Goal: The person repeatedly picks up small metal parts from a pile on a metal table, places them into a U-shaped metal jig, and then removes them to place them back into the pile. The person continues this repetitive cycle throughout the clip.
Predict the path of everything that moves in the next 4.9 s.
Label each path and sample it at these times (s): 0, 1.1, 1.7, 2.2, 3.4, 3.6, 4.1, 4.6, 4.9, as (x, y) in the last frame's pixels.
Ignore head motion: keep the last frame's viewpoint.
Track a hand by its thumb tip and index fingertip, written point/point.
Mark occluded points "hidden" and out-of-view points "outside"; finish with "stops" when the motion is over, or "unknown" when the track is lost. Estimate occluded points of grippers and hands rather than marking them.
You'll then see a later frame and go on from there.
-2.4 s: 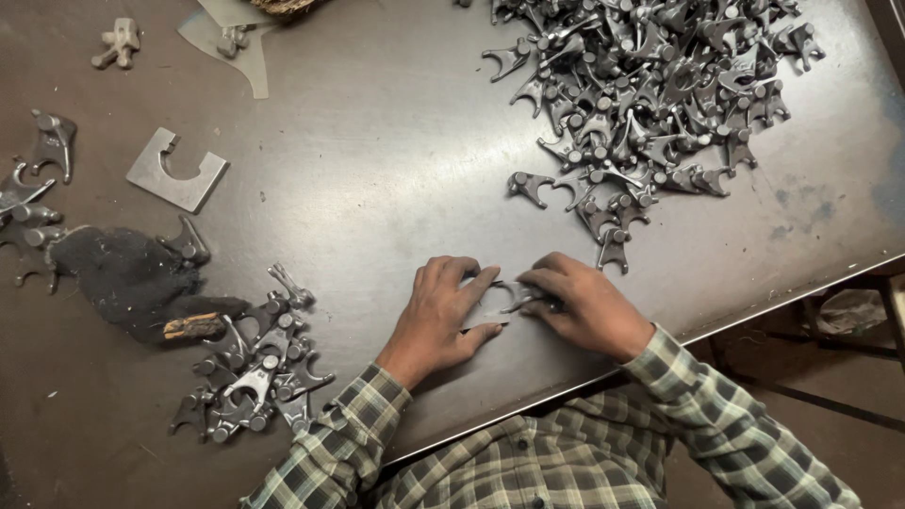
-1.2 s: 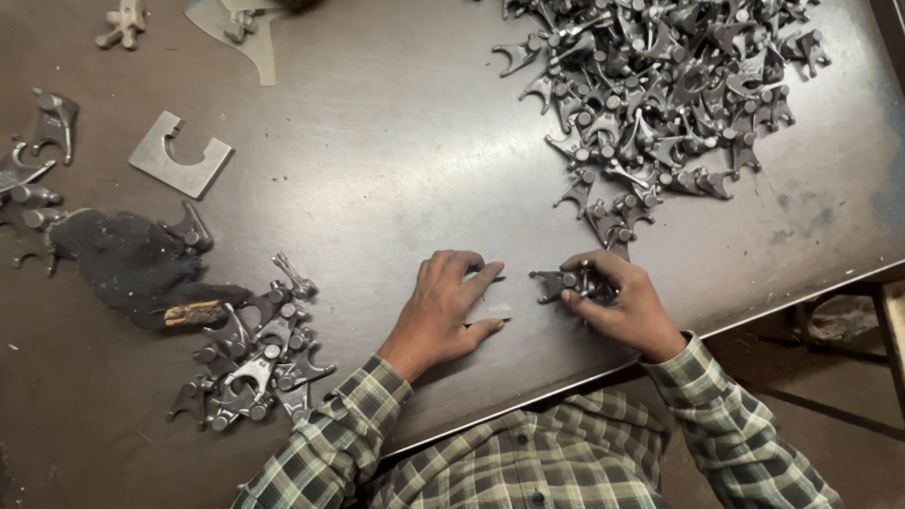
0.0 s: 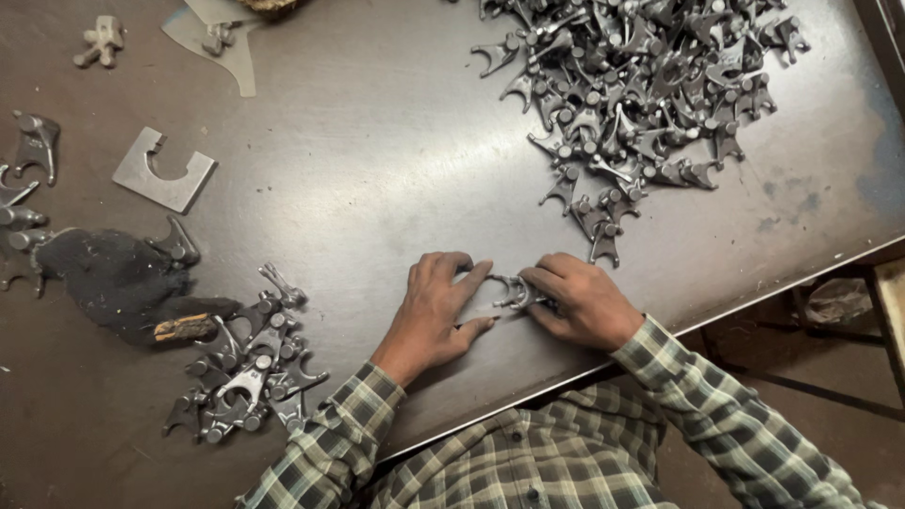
gray metal shift fork: (515, 293) (448, 318) (319, 327) stops
gray metal shift fork: (605, 243) (605, 243) (618, 258) (547, 309) (866, 190) outside hidden hidden hidden
gray metal shift fork: (585, 215) (585, 215) (585, 215) (585, 215) (585, 215) (585, 215) (607, 217) (546, 281) (538, 293)
left hand: (489, 329)/(486, 266) (483, 328)/(482, 267) (488, 340)/(489, 275) (493, 344)/(490, 278) (487, 337)/(483, 278) (500, 343)/(494, 285) (524, 339)/(510, 276) (516, 333)/(505, 273) (517, 340)/(505, 278)
right hand: (534, 306)/(525, 274) (446, 332)/(437, 322) (632, 266)/(619, 239) (558, 316)/(542, 292) (827, 202)/(819, 173) outside (624, 241)/(620, 203) (561, 297)/(573, 264) (562, 308)/(559, 285)

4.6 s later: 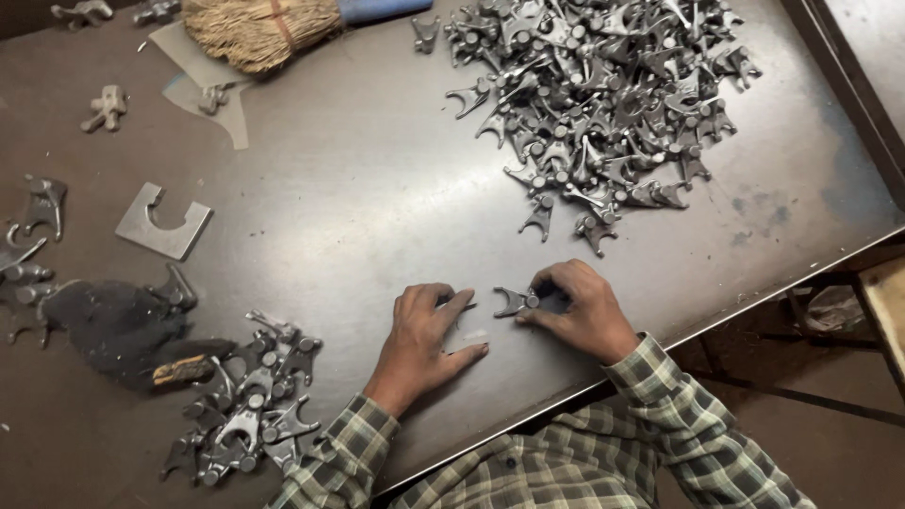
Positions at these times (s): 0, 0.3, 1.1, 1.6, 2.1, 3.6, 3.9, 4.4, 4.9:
gray metal shift fork: (516, 301) (507, 314) (493, 319) (552, 279) hidden hidden hidden hidden hidden
gray metal shift fork: (537, 218) (537, 218) (537, 218) (537, 218) (522, 272) hidden hidden hidden hidden
gray metal shift fork: (595, 230) (595, 230) (595, 230) (595, 230) hidden (584, 244) (541, 290) (494, 332) (566, 303)
left hand: (480, 353)/(467, 294) (482, 359)/(467, 299) (483, 358)/(467, 295) (475, 363)/(461, 304) (474, 362)/(461, 301) (479, 365)/(465, 306) (474, 366)/(461, 305) stops
right hand: (524, 314)/(533, 281) (523, 324)/(518, 302) (507, 329)/(498, 302) (546, 276)/(531, 262) (527, 286)/(524, 259) (594, 252)/(586, 221) (556, 289)/(555, 264) (507, 344)/(509, 318) (556, 320)/(547, 296)

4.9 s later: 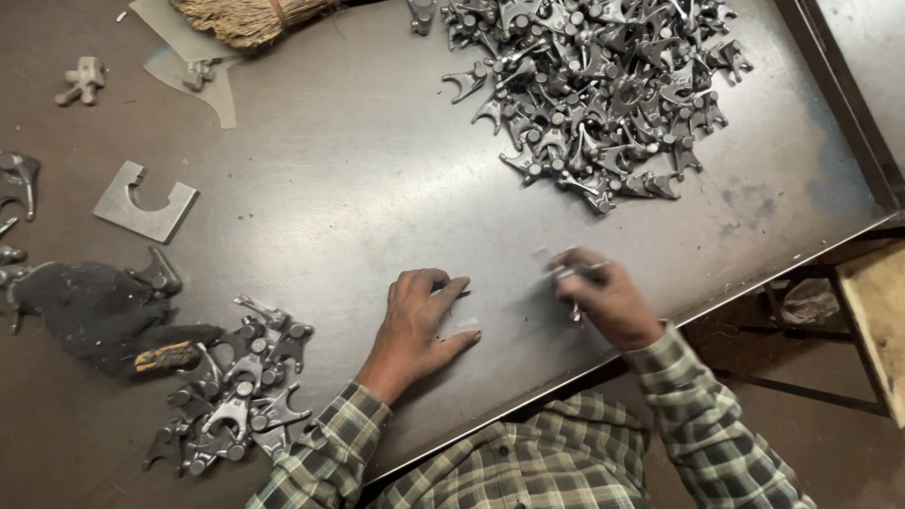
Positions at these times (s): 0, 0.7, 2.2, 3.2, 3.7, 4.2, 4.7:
gray metal shift fork: (595, 197) (601, 212) outside hidden hidden hidden hidden
left hand: (475, 340)/(462, 283) (480, 336)/(466, 277) (477, 339)/(466, 284) (481, 477)/(470, 412) (499, 426)/(492, 365) (519, 329)/(514, 270) (518, 318)/(500, 266)
right hand: (559, 292)/(550, 270) (599, 227)/(606, 204) (835, 155)/(883, 108) (614, 411)/(640, 378) (647, 189)/(675, 140) (527, 163)/(555, 100) (556, 243)/(557, 231)

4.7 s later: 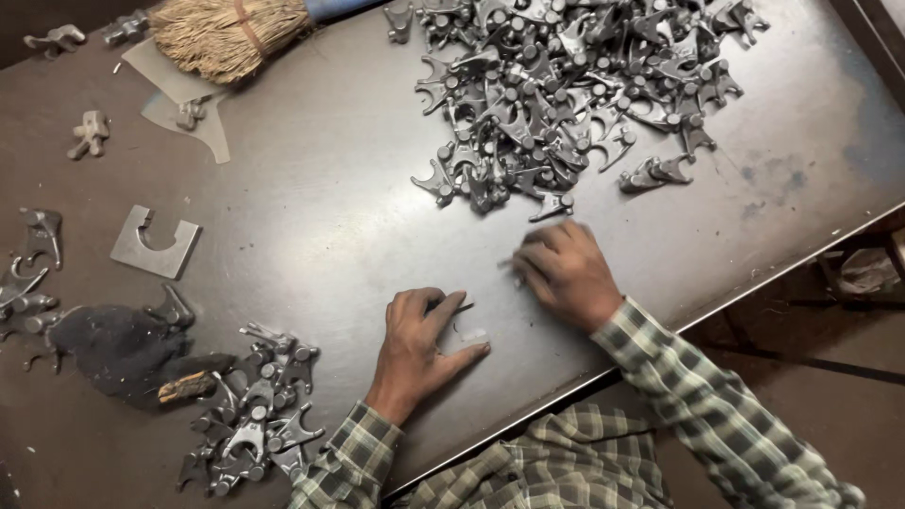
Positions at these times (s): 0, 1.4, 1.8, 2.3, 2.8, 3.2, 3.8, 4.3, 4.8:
gray metal shift fork: (520, 266) (479, 313) (483, 311) (396, 354) (291, 406) (291, 406) (291, 406) hidden hidden
gray metal shift fork: (553, 208) (553, 208) (553, 208) (553, 208) (513, 288) (480, 307) (479, 311) hidden hidden
gray metal shift fork: hidden hidden hidden hidden (509, 199) (509, 199) (509, 199) (509, 199) (506, 233)
left hand: (483, 352)/(460, 298) (454, 357)/(442, 297) (453, 348)/(440, 290) (442, 356)/(433, 298) (450, 354)/(434, 295) (450, 351)/(434, 291) (445, 352)/(430, 294) (430, 342)/(415, 289) (440, 350)/(423, 293)
right hand: (519, 268)/(519, 255) (481, 325)/(477, 302) (480, 316)/(479, 292) (459, 285)/(458, 247) (503, 304)/(506, 274) (476, 321)/(471, 296) (462, 323)/(457, 302) (370, 270)/(374, 229) (483, 245)/(484, 229)

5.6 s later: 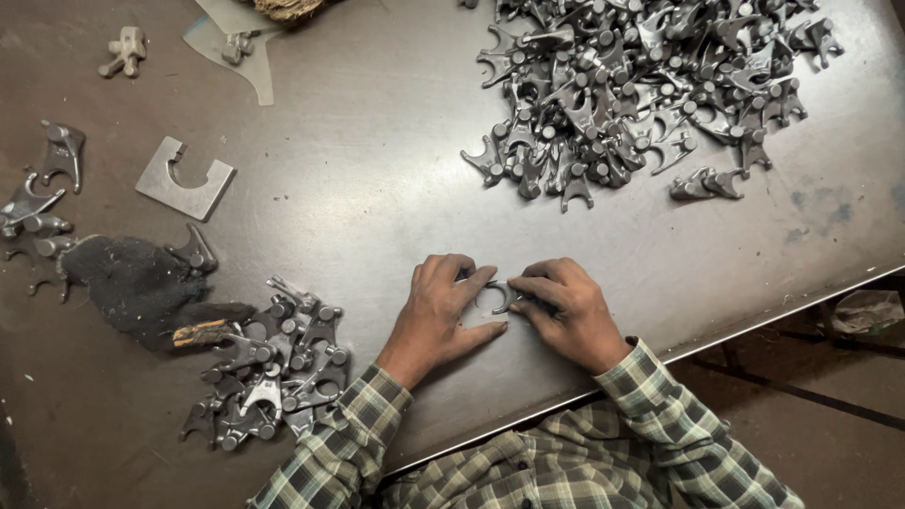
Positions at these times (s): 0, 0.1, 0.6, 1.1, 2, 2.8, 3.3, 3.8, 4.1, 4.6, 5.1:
gray metal shift fork: (530, 181) (530, 181) (541, 188) (545, 286) (552, 287) hidden hidden hidden hidden hidden hidden
gray metal shift fork: (575, 189) (575, 189) (575, 189) (575, 189) (575, 189) (573, 263) (506, 304) (614, 238) hidden hidden hidden
gray metal shift fork: hidden hidden hidden (554, 179) (554, 179) (554, 179) (554, 179) (554, 179) (561, 182) (533, 290) (513, 301)
right hand: (521, 307)/(517, 282) (525, 301)/(522, 279) (520, 192)/(539, 176) (549, 301)/(550, 270) (554, 301)/(547, 267) (581, 266)/(579, 239) (521, 313)/(514, 285) (586, 226)/(589, 214) (551, 197)/(561, 180) (545, 299)/(536, 272) (537, 314)/(519, 284)

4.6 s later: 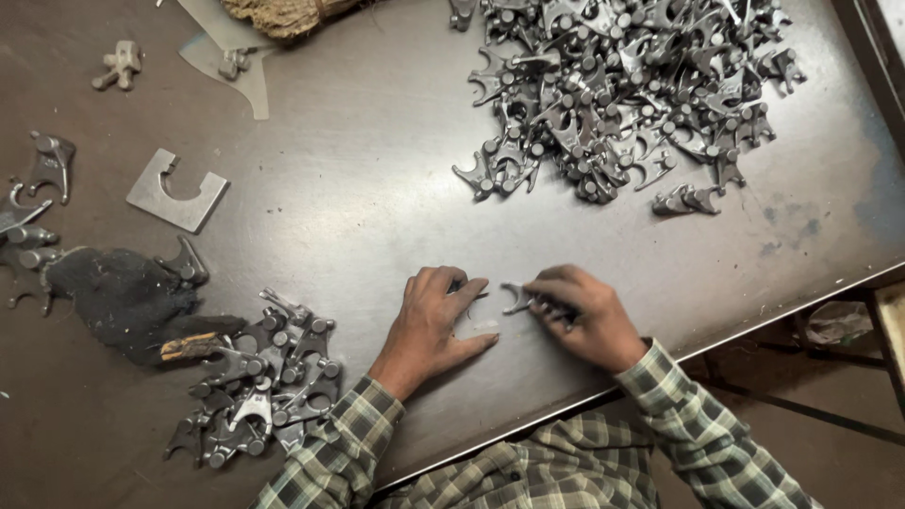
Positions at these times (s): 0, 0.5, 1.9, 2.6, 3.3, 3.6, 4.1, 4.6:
gray metal shift fork: (526, 298) (507, 309) hidden hidden hidden hidden hidden hidden
gray metal shift fork: (669, 204) (669, 204) (670, 224) (554, 291) (521, 321) (516, 318) hidden hidden
gray metal shift fork: (475, 175) (475, 175) (475, 175) (475, 175) (475, 175) (475, 175) (475, 175) (541, 271)
left hand: (493, 343)/(482, 284) (495, 344)/(487, 285) (496, 350)/(488, 292) (505, 350)/(498, 290) (501, 355)/(495, 294) (496, 354)/(492, 292) (496, 352)/(486, 302) (484, 355)/(478, 297)
right hand: (537, 308)/(529, 281) (530, 322)/(513, 293) (651, 232)/(672, 217) (562, 318)/(570, 282) (534, 331)/(532, 306) (532, 324)/(528, 302) (463, 225)/(473, 178) (541, 283)/(535, 257)

